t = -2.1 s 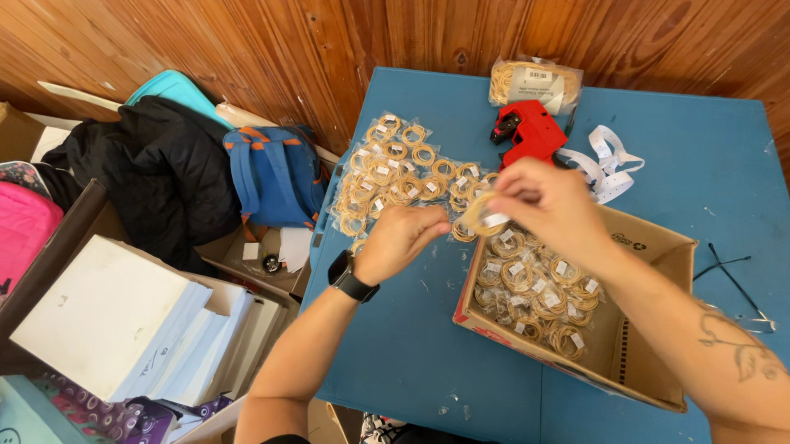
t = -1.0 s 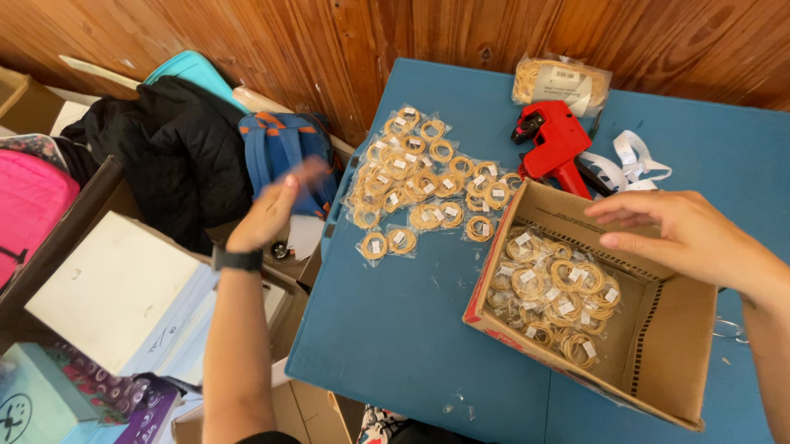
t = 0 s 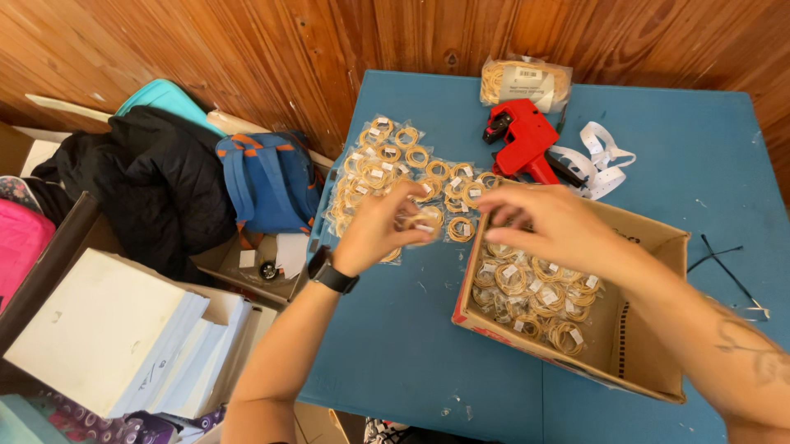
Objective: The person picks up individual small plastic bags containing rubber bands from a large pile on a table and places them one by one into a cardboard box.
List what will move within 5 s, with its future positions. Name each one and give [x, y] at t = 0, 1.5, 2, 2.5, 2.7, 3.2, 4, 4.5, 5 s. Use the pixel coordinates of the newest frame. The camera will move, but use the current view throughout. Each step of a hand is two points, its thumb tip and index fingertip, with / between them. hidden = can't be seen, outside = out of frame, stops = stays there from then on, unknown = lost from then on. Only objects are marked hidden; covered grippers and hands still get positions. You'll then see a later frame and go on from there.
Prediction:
small bag of rubber bands: [421, 222] [411, 197] [380, 152] [431, 200] [438, 203] [524, 170] [542, 196] [539, 260] [539, 260]
small bag of rubber bands: [389, 253] hidden hidden hidden hidden hidden hidden hidden [456, 210]
left hand: [433, 242]/[425, 197] [415, 201]/[396, 206] [378, 154]/[363, 148] [449, 213]/[429, 146] [449, 223]/[446, 184] [412, 215]/[404, 224] [447, 202]/[440, 222] [413, 240]/[406, 210] [455, 200]/[453, 198]
right hand: [488, 237]/[474, 212] [454, 231]/[464, 161] [420, 275]/[431, 292] [443, 222]/[447, 202] [458, 202]/[460, 209] [550, 172]/[546, 182] [571, 192]/[563, 204] [562, 244]/[554, 230] [479, 232]/[472, 203]

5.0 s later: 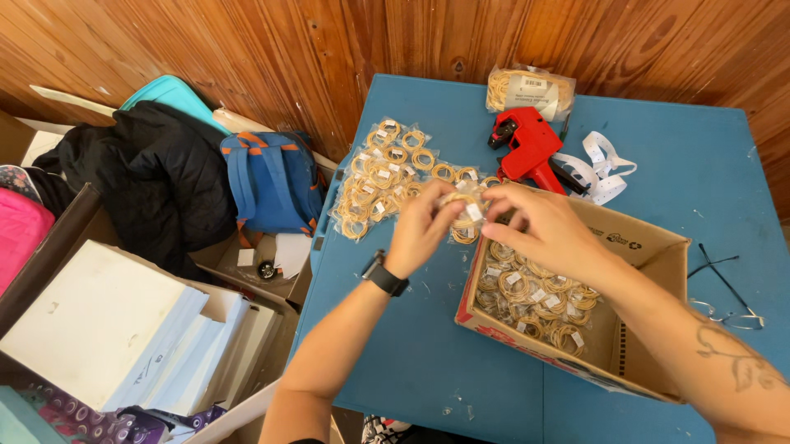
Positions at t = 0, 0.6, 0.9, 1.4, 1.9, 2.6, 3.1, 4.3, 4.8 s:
small bag of rubber bands: [464, 210] [496, 212] [496, 209] [485, 196] [481, 193] [550, 267] hidden hidden hidden
small bag of rubber bands: hidden hidden hidden hidden hidden hidden hidden [370, 205] [469, 201]
left hand: [464, 200]/[461, 198] [462, 169]/[470, 178] [445, 156]/[444, 175] [494, 221]/[483, 230] [491, 229]/[490, 228] [416, 228]/[417, 211] [402, 208]/[383, 174] [371, 200]/[364, 190] [462, 210]/[449, 191]
right hand: [487, 231]/[480, 202] [515, 223]/[519, 229] [513, 221]/[515, 232] [498, 207]/[500, 216] [493, 205]/[495, 209] [561, 259]/[552, 254] [554, 260]/[544, 252] [536, 261]/[528, 257] [479, 221]/[478, 171]

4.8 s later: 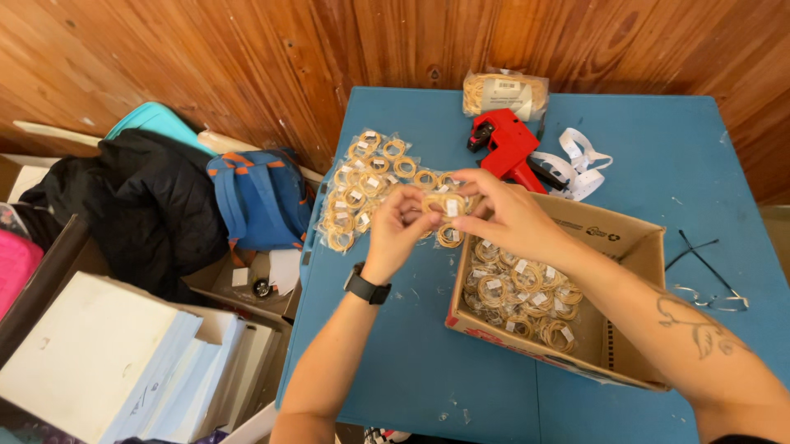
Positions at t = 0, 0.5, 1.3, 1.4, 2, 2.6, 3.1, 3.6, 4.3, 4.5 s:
small bag of rubber bands: [446, 206] [508, 217] [511, 249] [511, 249] hidden hidden hidden hidden hidden hidden
small bag of rubber bands: [339, 237] [340, 237] [340, 237] [341, 236] [393, 234] [438, 231] [446, 238] [509, 236] [512, 255] [512, 255]
left hand: [440, 215]/[426, 197] [394, 207]/[397, 207] [340, 226]/[318, 216] [349, 240]/[322, 229] [389, 239]/[381, 209] [431, 210]/[430, 223] [453, 213]/[456, 213] [404, 243]/[386, 259] [390, 236]/[394, 210] [397, 232]/[388, 211]
right hand: [455, 224]/[451, 177] [518, 221]/[510, 210] [529, 240]/[513, 222] [517, 237]/[503, 220] [469, 246]/[457, 216] [442, 238]/[458, 243] [454, 242]/[463, 248] [517, 243]/[526, 257] [517, 236]/[511, 221] [498, 235]/[487, 223]

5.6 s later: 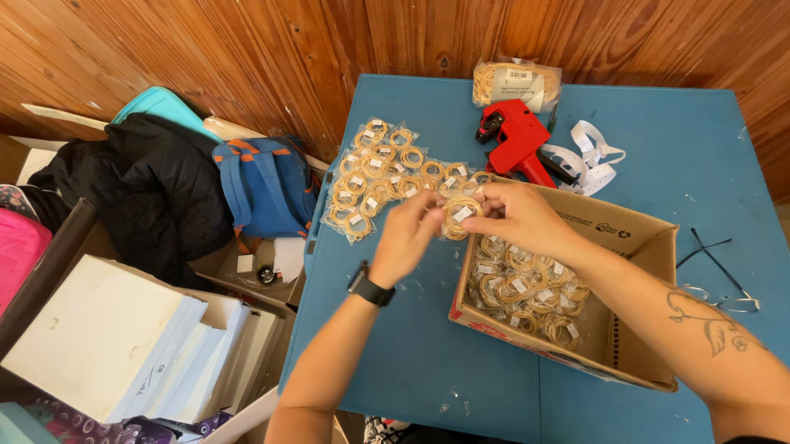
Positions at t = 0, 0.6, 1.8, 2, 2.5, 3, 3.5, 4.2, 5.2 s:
small bag of rubber bands: [462, 216] [530, 260] hidden hidden hidden hidden hidden hidden hidden
small bag of rubber bands: [424, 217] [424, 217] [467, 217] [472, 213] [528, 224] [525, 261] hidden hidden hidden
small bag of rubber bands: [355, 223] [355, 223] [355, 223] [355, 223] [357, 224] [357, 224] [427, 215] [444, 232] [431, 203]
left hand: [442, 207]/[446, 208] [394, 219]/[386, 213] [404, 175]/[409, 195] [463, 204]/[454, 204] [404, 200]/[397, 216] [358, 232]/[341, 215] [425, 224]/[416, 176] [440, 236]/[433, 190] [426, 209]/[417, 178]
right hand: [463, 228]/[470, 216] [550, 241]/[553, 213] [474, 215]/[481, 218] [473, 213]/[477, 213] [538, 217]/[527, 218] [559, 224]/[543, 210] [474, 224]/[462, 191] [461, 212]/[460, 217] [509, 194]/[502, 213]

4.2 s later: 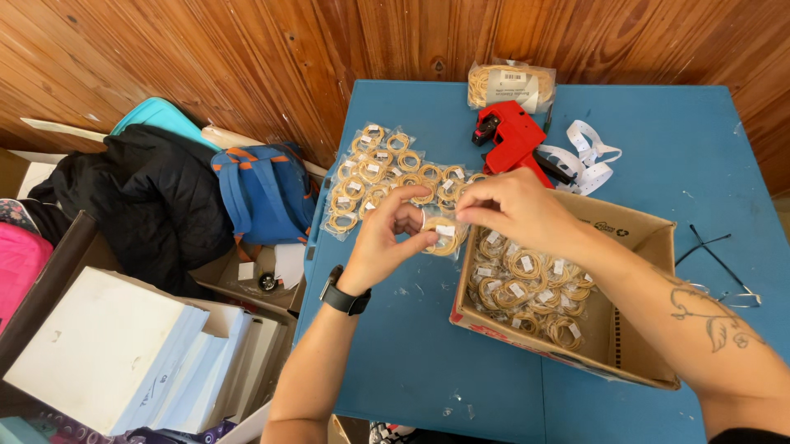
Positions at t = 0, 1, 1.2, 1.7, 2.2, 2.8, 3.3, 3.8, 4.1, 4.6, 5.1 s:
cardboard box: [565, 282] [565, 282] [565, 282] [565, 282] [565, 282] [552, 272] [552, 265] [551, 267] [550, 271] [556, 296] [555, 299]
small bag of rubber bands: [442, 234] [428, 206] [503, 239] [525, 259] [525, 259] hidden hidden hidden hidden hidden hidden
small bag of rubber bands: hidden hidden hidden hidden hidden hidden [424, 185] [424, 185] [424, 185] [421, 184] [449, 173]
left hand: [437, 239]/[429, 193] [423, 212]/[414, 182] [493, 234]/[490, 186] [408, 195]/[406, 180] [490, 261]/[489, 229] [487, 236]/[479, 249] [313, 247]/[296, 251] [247, 273]/[234, 230] [334, 209]/[330, 215] [427, 205]/[426, 188] [431, 165]/[439, 162]
right hand: [458, 214]/[457, 219] [505, 195]/[499, 214] [543, 165]/[520, 188] [548, 188]/[526, 183] [547, 219]/[535, 213] [552, 218]/[542, 212] [542, 215]/[532, 210] [535, 190]/[525, 175] [548, 190]/[532, 172] [546, 209]/[525, 196] [480, 187]/[478, 139]

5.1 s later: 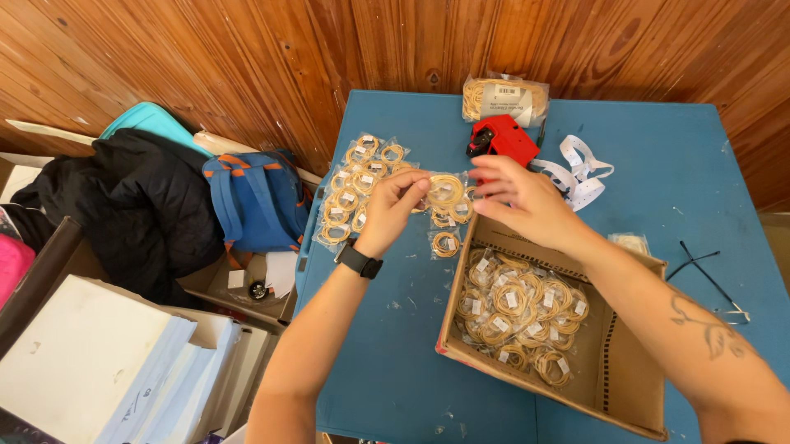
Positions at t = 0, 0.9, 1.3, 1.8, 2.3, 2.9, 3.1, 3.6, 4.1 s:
small bag of rubber bands: [444, 191] [462, 212] [503, 283] [503, 283] hidden hidden hidden hidden hidden
small bag of rubber bands: [444, 244] [444, 244] [444, 244] [437, 233] [452, 243] [484, 235] [511, 253] [506, 276] hidden
small bag of rubber bands: hidden hidden hidden hidden hidden [458, 210] [458, 210] [458, 210] [439, 195]
left hand: [426, 182]/[434, 180] [466, 213]/[466, 198] [444, 242]/[437, 228] [439, 234]/[431, 219] [463, 231]/[457, 217] [445, 201]/[439, 218] [406, 189]/[407, 208] [463, 198]/[441, 185] [443, 194]/[440, 180]
right hand: [475, 207]/[473, 158] [473, 208]/[469, 202] [523, 304]/[524, 266] [514, 256]/[507, 230] [460, 246]/[460, 230] [492, 238]/[490, 231] [526, 251]/[511, 242] [549, 244]/[539, 230] [598, 188]/[606, 190]

